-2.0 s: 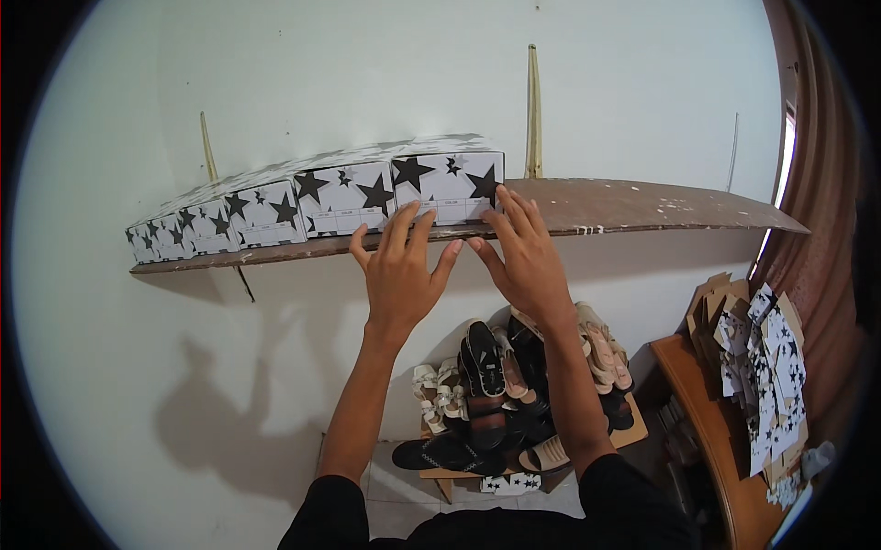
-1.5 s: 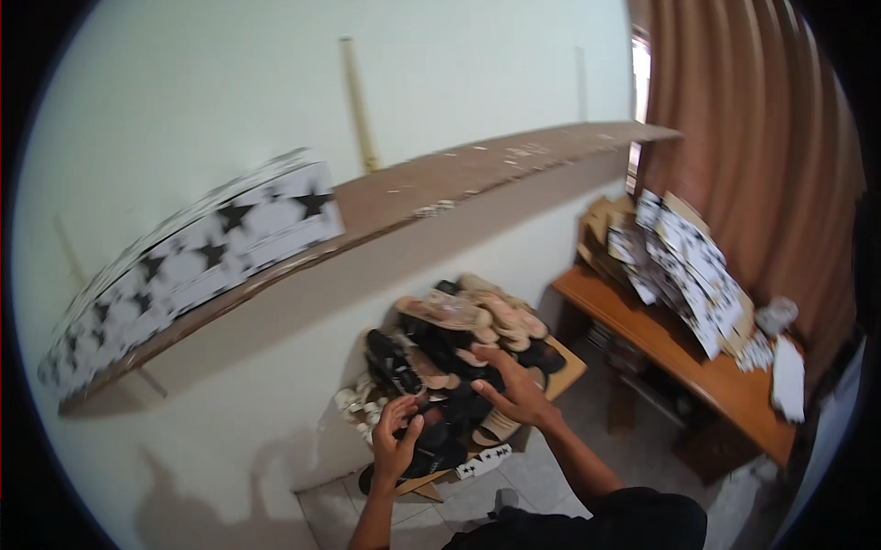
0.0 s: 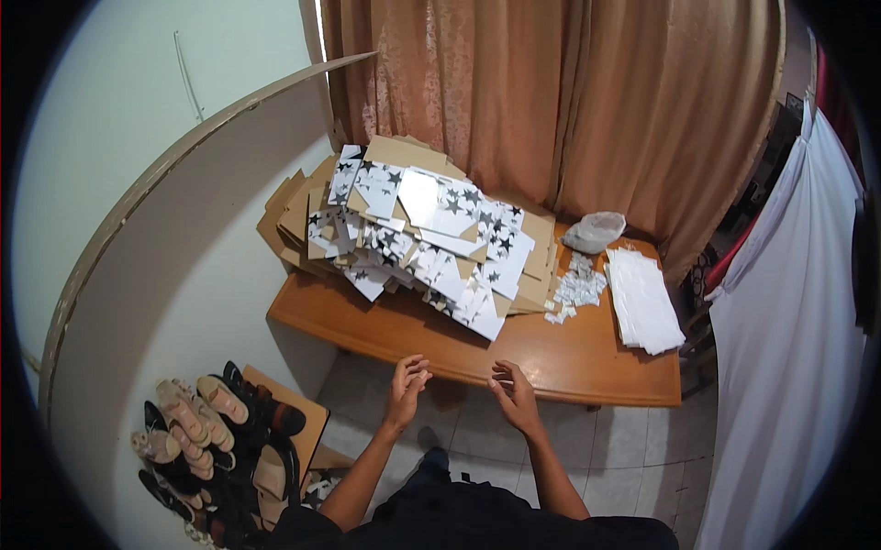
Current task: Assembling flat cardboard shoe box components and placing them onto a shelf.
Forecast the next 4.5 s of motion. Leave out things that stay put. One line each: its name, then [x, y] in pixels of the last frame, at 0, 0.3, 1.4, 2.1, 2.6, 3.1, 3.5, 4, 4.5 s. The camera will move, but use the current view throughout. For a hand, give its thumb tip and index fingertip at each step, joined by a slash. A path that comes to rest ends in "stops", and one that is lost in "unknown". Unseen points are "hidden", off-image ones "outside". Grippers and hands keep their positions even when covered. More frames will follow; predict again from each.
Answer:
foldable star-patterned cardboard shoe box: [420, 199] [420, 199] [420, 199] [432, 187] [459, 149] [533, 164] [615, 260] [622, 290] [611, 292]
left hand: [423, 373]/[420, 357] [412, 323]/[411, 310] [398, 235]/[393, 226] [413, 233]/[425, 206] [430, 173]/[437, 158] [504, 189]/[508, 189] [603, 271]/[599, 260] [595, 276]/[592, 280] [591, 284]/[591, 282]
right hand: [492, 383]/[499, 363] [478, 330]/[485, 315] [472, 250]/[488, 240] [496, 223]/[496, 223] [509, 218]/[505, 212] [513, 293]/[563, 246] [589, 359]/[614, 326] [647, 359]/[646, 350] [624, 333]/[624, 326]

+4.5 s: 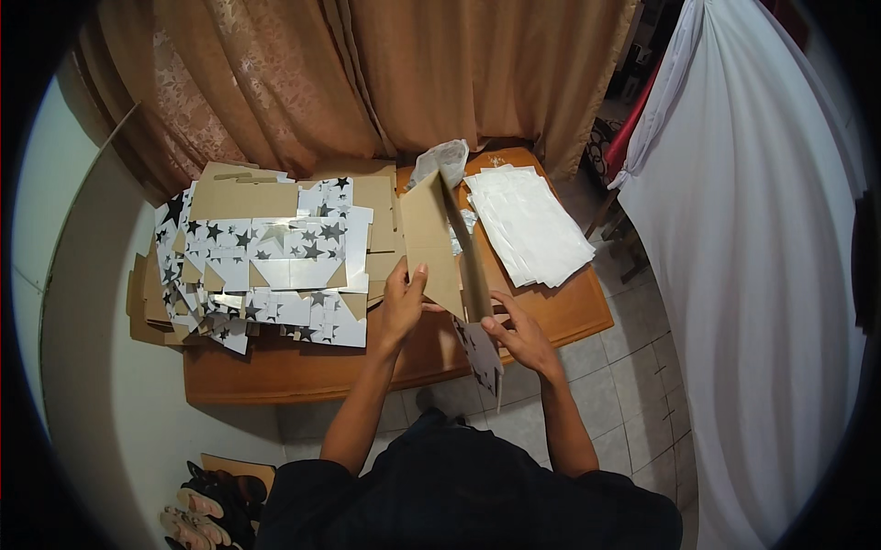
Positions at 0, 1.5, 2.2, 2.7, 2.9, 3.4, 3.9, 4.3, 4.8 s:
foldable star-patterned cardboard shoe box: [449, 272] [469, 310] [477, 301] [466, 298] stops
left hand: [423, 265]/[428, 257] [435, 329]/[425, 311] [448, 323]/[439, 297] [440, 313]/[429, 286] [452, 322]/[427, 286] [471, 344]/[446, 294] [466, 334]/[464, 296] [466, 337]/[463, 305] [470, 387]/[469, 370]
right hand: [482, 321]/[489, 296] [490, 300]/[492, 273] [503, 288]/[505, 266] [482, 302]/[484, 279] [473, 315]/[478, 283] [470, 312]/[479, 280] [474, 306]/[483, 278] [468, 313]/[476, 284] [471, 312]/[477, 283]

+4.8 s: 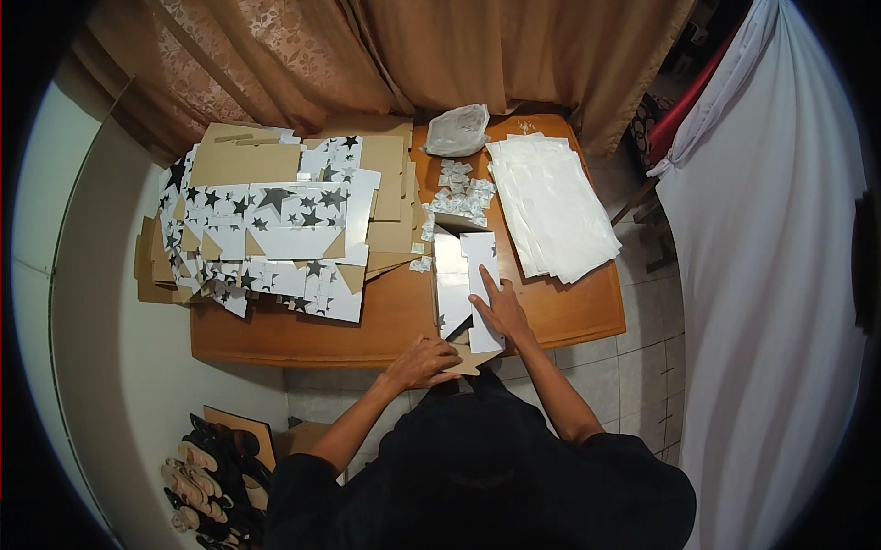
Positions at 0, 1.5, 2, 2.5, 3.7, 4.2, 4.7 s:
left hand: [456, 381]/[459, 362] [467, 335]/[471, 321] [462, 333]/[462, 324] [461, 331]/[456, 316] [451, 266]/[462, 257] [450, 274]/[456, 266] [454, 278]/[458, 267]
right hand: [471, 299]/[483, 268] [466, 310]/[484, 270] [468, 310]/[485, 270] [463, 311]/[482, 270] [464, 281]/[484, 251] [465, 285]/[480, 256] [457, 289]/[484, 256]

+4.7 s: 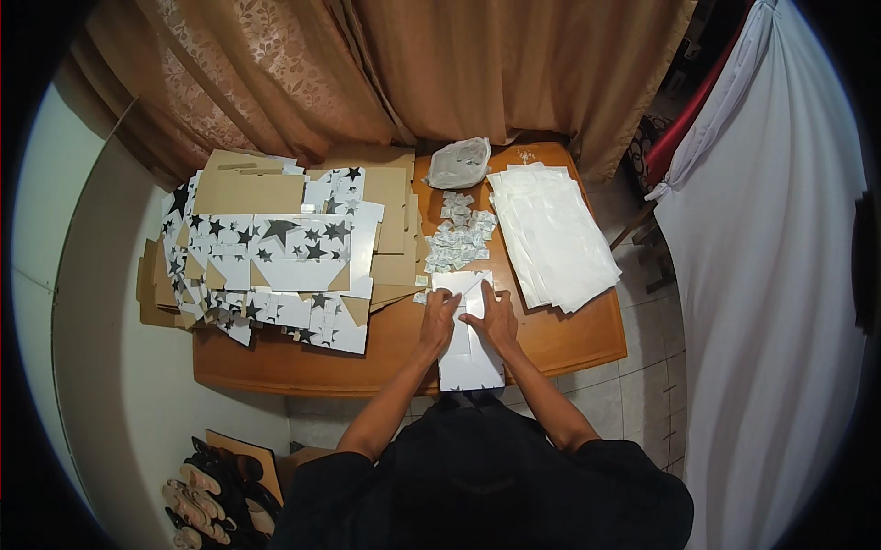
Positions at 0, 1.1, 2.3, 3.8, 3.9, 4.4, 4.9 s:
foldable star-patterned cardboard shoe box: [468, 329] [475, 265] [478, 290] [453, 336] stops
left hand: [458, 310]/[462, 299] [433, 268]/[421, 251] [451, 319]/[423, 303] [413, 358]/[399, 346] [409, 358]/[393, 347] [387, 346]/[390, 332] [385, 306]/[382, 302]
right hand: [460, 320]/[487, 287] [504, 279]/[526, 250] [520, 313]/[526, 289] [496, 324]/[516, 301] [503, 322]/[521, 306] [528, 311]/[516, 309] [508, 292]/[508, 293]

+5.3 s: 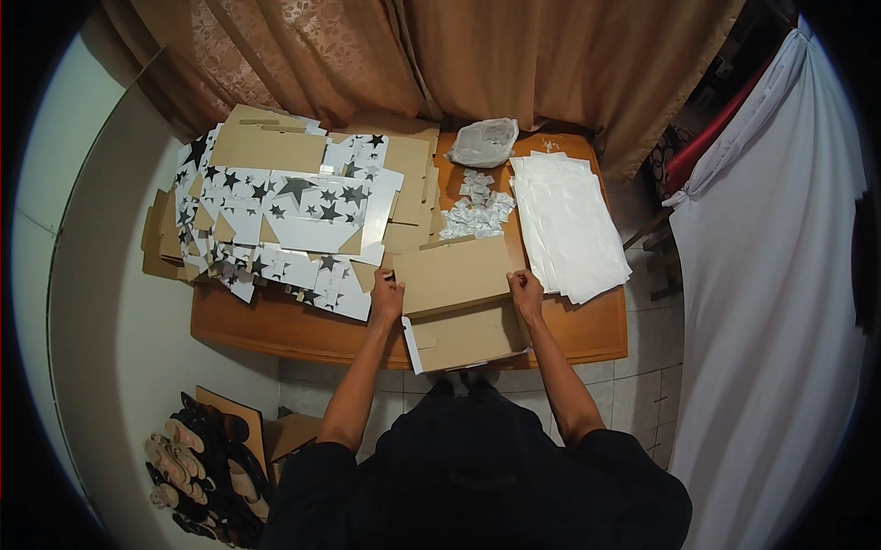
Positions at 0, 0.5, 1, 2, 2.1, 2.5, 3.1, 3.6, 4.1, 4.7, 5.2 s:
foldable star-patterned cardboard shoe box: [461, 311] [458, 300] [462, 295] [457, 292] stops
white tissue paper sheet: [570, 228] [570, 228] [570, 228] [570, 228] [570, 228] [570, 228] [570, 228] [577, 239] [574, 243] [567, 191] [508, 205]
left hand: [401, 284]/[387, 269] [399, 322]/[400, 315] [405, 311]/[402, 299] [418, 335]/[403, 306] [419, 335]/[403, 306] [456, 304]/[449, 284] [554, 280]/[546, 276] [545, 249]/[535, 245] [541, 250]/[532, 234] [555, 209]/[554, 196] [520, 254]/[509, 243]
right hand: [508, 273]/[513, 279] [526, 292]/[517, 292] [516, 300]/[523, 289] [502, 329]/[518, 297] [501, 329]/[517, 298] [548, 316]/[568, 298] [598, 282]/[606, 266] [598, 251]/[603, 237] [600, 247]/[603, 240] [597, 237]/[595, 264] [558, 252]/[548, 248]

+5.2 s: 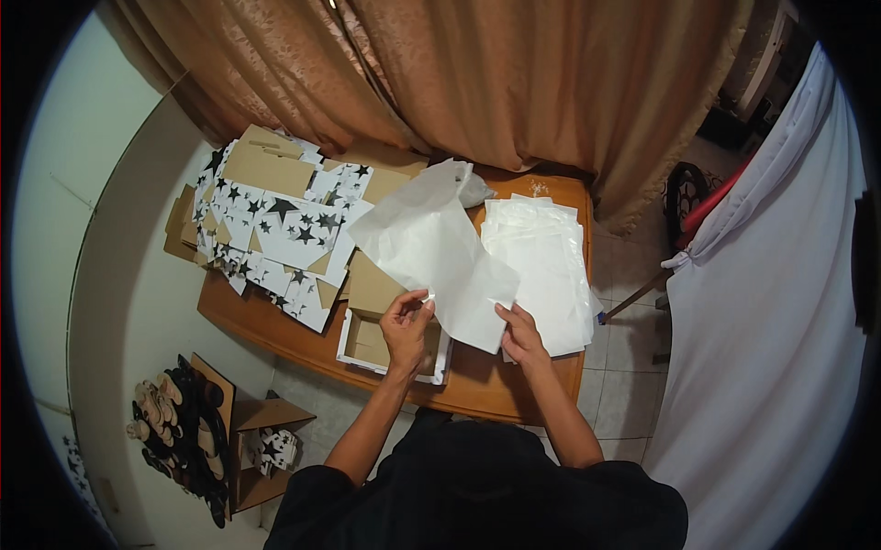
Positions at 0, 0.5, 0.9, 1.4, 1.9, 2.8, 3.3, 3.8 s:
white tissue paper sheet: [435, 253] [396, 288] [403, 325] [412, 338] [396, 335] [414, 350] stops
left hand: [431, 304]/[424, 291] [335, 312]/[338, 305] [342, 331]/[343, 329] [354, 353]/[346, 352] [360, 331]/[359, 319] [391, 362]/[404, 329] [390, 353]/[408, 331] [388, 363]/[400, 335]
right hand: [497, 305]/[494, 298] [469, 313]/[464, 306] [465, 338]/[466, 337] [475, 343]/[483, 343] [432, 341]/[436, 322] [429, 353]/[429, 331] [432, 351]/[434, 341] [435, 355]/[442, 339]

